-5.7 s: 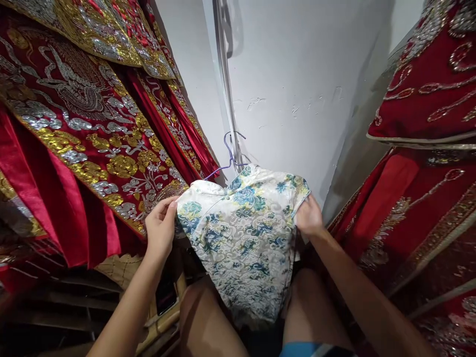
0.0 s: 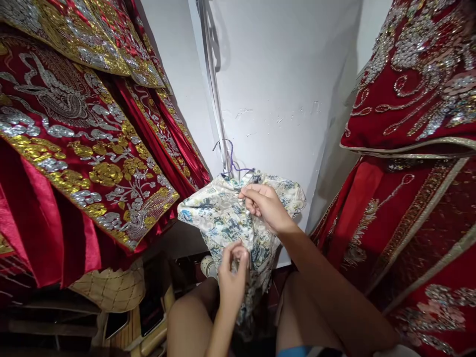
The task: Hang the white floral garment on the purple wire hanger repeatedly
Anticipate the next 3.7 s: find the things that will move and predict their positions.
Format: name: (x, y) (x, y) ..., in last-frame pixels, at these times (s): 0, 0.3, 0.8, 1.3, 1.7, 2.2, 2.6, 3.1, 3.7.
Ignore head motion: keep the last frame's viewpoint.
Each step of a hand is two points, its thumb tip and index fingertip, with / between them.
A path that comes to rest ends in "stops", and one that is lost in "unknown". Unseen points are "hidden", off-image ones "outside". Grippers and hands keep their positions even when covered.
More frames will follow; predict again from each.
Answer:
white floral garment: (242, 228) (245, 240) (236, 228) (254, 237) (262, 288) (271, 291) (244, 259) (237, 256) (236, 247)
purple wire hanger: (231, 171) (237, 170) (235, 181) (227, 185) (227, 185) (227, 185) (227, 185) (227, 185) (242, 184)
left hand: (245, 250)/(241, 242) (238, 193)/(242, 190) (172, 196)/(173, 199) (199, 248)/(198, 249) (249, 254)/(254, 261) (258, 282)/(260, 288) (204, 252)/(203, 266) (192, 239)/(182, 251) (189, 208)/(178, 220)
right hand: (240, 188)/(239, 198) (242, 192)/(242, 200) (240, 228)/(244, 235) (262, 248)/(264, 259) (271, 252)/(272, 268) (262, 263)/(269, 260) (247, 201)/(242, 193) (246, 205)/(241, 200) (258, 205)/(263, 216)

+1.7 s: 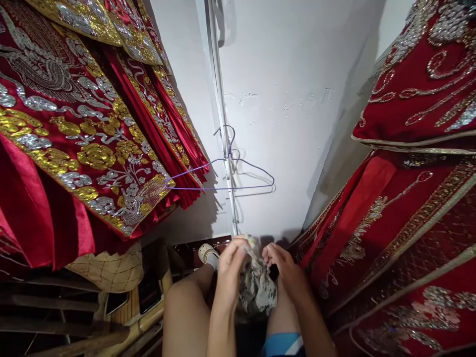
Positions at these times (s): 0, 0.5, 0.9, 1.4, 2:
white floral garment: (257, 280) (266, 283) (240, 251) (233, 247) (232, 239)
purple wire hanger: (225, 173) (225, 173) (225, 173) (225, 173) (241, 173)
left hand: (245, 247)/(250, 253) (253, 274)/(255, 279) (200, 242)/(198, 256) (188, 229)/(178, 240) (185, 197)/(174, 208)
right hand: (268, 245)/(268, 261) (258, 256)/(265, 253) (246, 193)/(242, 184) (245, 197)/(240, 191) (257, 197)/(262, 209)

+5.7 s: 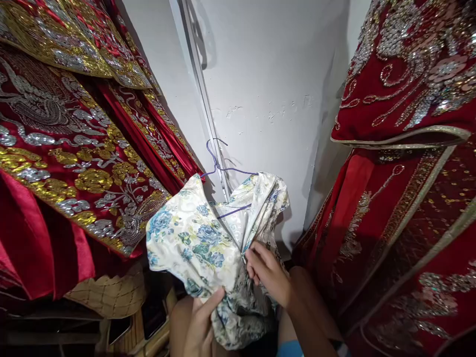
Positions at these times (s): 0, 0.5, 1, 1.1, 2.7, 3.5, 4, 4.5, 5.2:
white floral garment: (223, 248) (229, 244) (232, 230) (230, 232) (228, 229) (250, 286) (268, 306) (231, 254) (229, 252)
purple wire hanger: (225, 184) (226, 184) (226, 188) (223, 188) (216, 188) (214, 188) (214, 188) (214, 188) (225, 189)
left hand: (220, 280)/(218, 263) (217, 268)/(203, 266) (245, 272)/(249, 277) (248, 272)/(251, 276) unknown
right hand: (246, 251)/(249, 265) (256, 246)/(256, 264) (243, 263)/(242, 279) (247, 246)/(244, 261) (236, 233)/(236, 242) (256, 256)/(253, 265) (263, 275)/(262, 270) (236, 204)/(225, 195) (245, 204)/(243, 206)

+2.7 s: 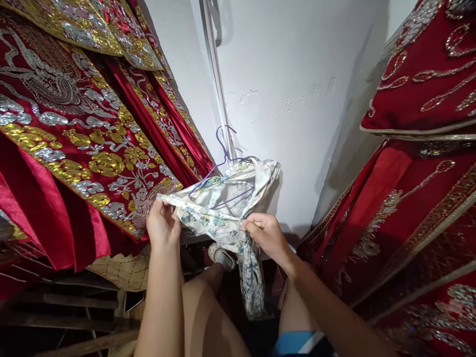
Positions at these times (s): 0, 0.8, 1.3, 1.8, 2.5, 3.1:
white floral garment: (237, 220) (257, 278) (274, 300) (239, 245) (236, 243) (246, 244)
right hand: (245, 225)/(245, 234) (264, 249)/(260, 257) (271, 269)/(270, 263) (246, 195)/(234, 186) (255, 196)/(252, 198) (278, 203)/(279, 166)

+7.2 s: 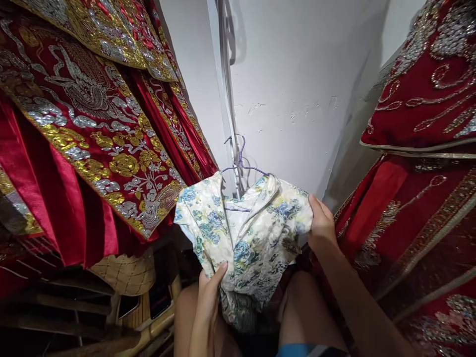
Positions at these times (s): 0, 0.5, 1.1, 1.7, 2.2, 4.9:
white floral garment: (244, 238) (240, 231) (240, 233) (240, 237) (242, 226) (249, 222)
left hand: (225, 261)/(219, 254) (259, 275)/(247, 259) (260, 278)/(248, 262) (229, 267)/(217, 261) (259, 271)/(258, 270) (176, 189)/(180, 196)
right hand: (309, 201)/(306, 195) (259, 253)/(268, 271) (261, 253)/(264, 262) (269, 260)/(273, 274) (260, 270)/(261, 285) (247, 251)/(252, 263)

